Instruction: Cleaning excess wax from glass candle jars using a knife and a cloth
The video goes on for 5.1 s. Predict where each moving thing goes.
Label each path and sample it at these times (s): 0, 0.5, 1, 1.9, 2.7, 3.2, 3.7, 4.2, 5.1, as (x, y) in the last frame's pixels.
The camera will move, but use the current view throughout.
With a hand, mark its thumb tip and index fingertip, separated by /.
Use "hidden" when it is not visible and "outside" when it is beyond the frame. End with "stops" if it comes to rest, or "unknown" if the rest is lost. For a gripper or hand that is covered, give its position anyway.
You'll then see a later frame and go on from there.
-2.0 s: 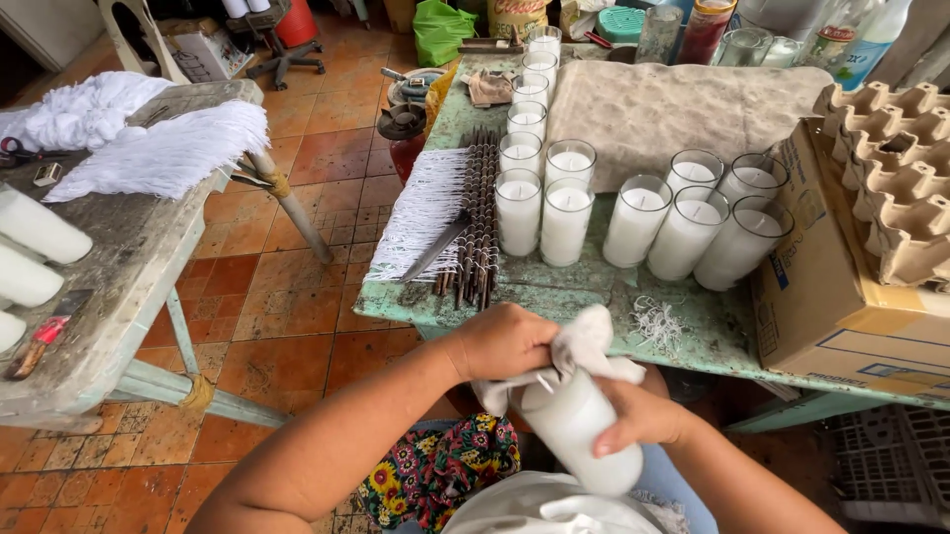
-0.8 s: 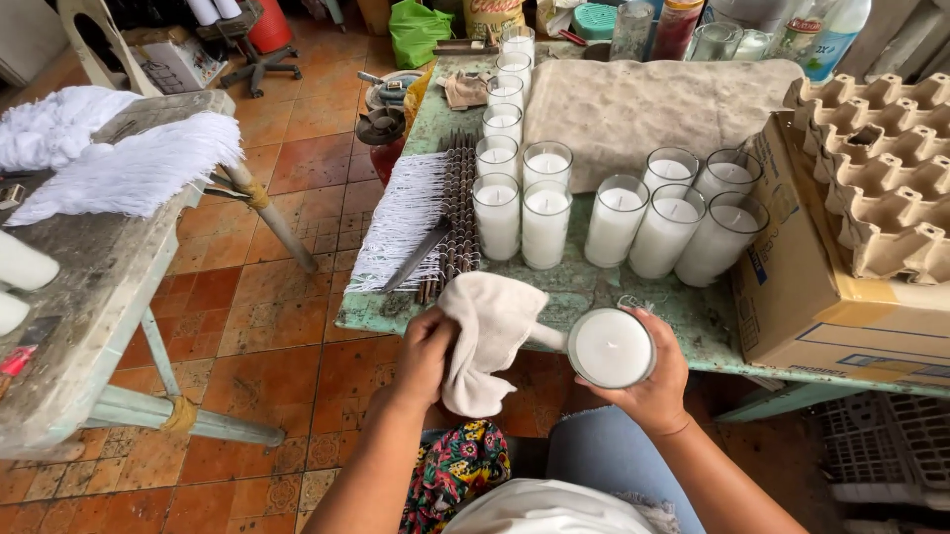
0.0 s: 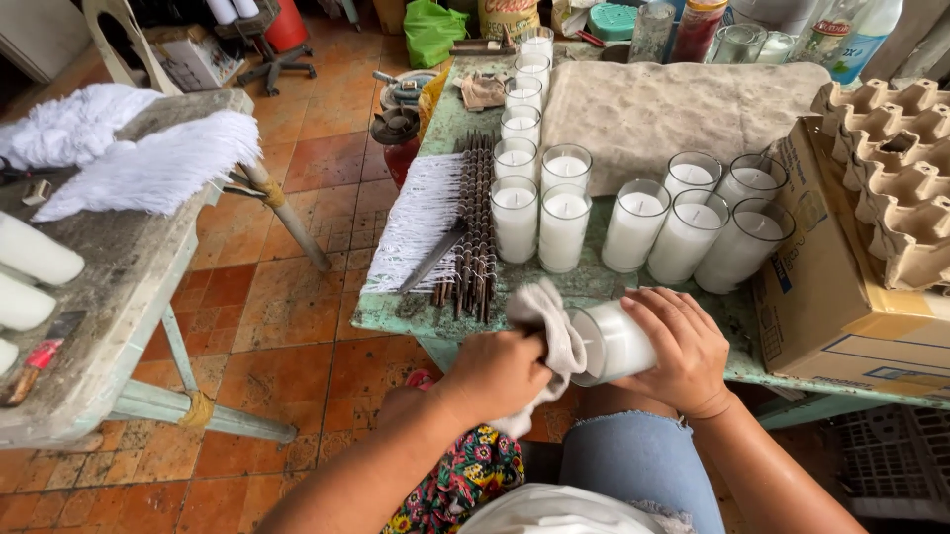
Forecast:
white candle in glass jar: (612, 341) (651, 355) (635, 347) (601, 378) (586, 405) (621, 386) (604, 335) (540, 294) (546, 289)
small off-white cloth: (545, 341) (535, 359) (546, 427) (525, 365) (567, 359) (507, 334) (537, 295) (519, 293) (519, 293)
black-handled knife: (433, 255) (433, 255) (433, 255) (433, 255) (433, 255) (433, 255) (433, 255) (444, 237) (483, 326)
left hand: (539, 367)/(538, 365) (515, 381)/(521, 358) (536, 402)/(547, 397) (514, 400)/(518, 395) (525, 341)/(530, 334) (481, 300)/(473, 283) (536, 299)/(523, 266) (440, 251)/(430, 246) (474, 326)/(463, 318)
right hand: (590, 378)/(625, 297) (644, 351)/(692, 314) (617, 376)/(669, 310) (581, 412)/(619, 330) (582, 437)/(575, 362) (599, 431)/(638, 341) (572, 363)/(613, 320) (510, 325)/(561, 270) (514, 322)/(563, 274)

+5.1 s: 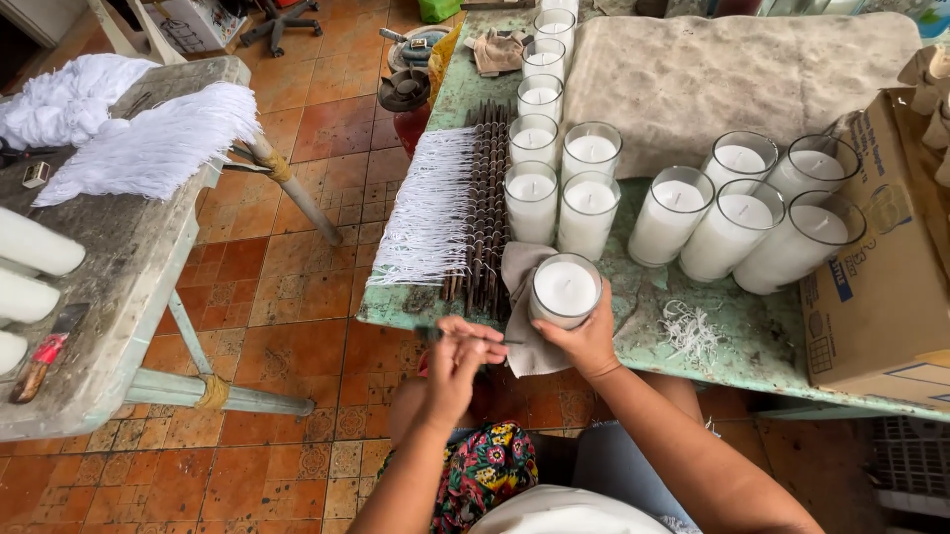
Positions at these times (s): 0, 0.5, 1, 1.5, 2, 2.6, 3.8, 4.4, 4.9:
white candle in glass jar: (566, 291) (548, 290) (550, 290) (533, 294) (538, 298) (554, 296) (536, 300) stops
black-handled knife: (494, 343) (418, 309) (503, 418) (484, 308) (521, 295) (466, 376) (532, 281) (551, 258) (458, 250)
left hand: (485, 338)/(473, 328) (441, 290)/(448, 281) (510, 393)/(522, 382) (517, 285)/(521, 283) (529, 284)/(526, 284) (506, 355)/(507, 351) (540, 278)/(525, 270) (541, 271)/(526, 268) (496, 246)/(496, 260)
right hand: (530, 327)/(585, 273) (519, 322)/(582, 276) (522, 322)/(576, 275) (507, 331)/(557, 271) (505, 330)/(555, 270) (522, 330)/(575, 271) (505, 332)/(555, 270) (500, 334)/(547, 269) (513, 332)/(565, 271)

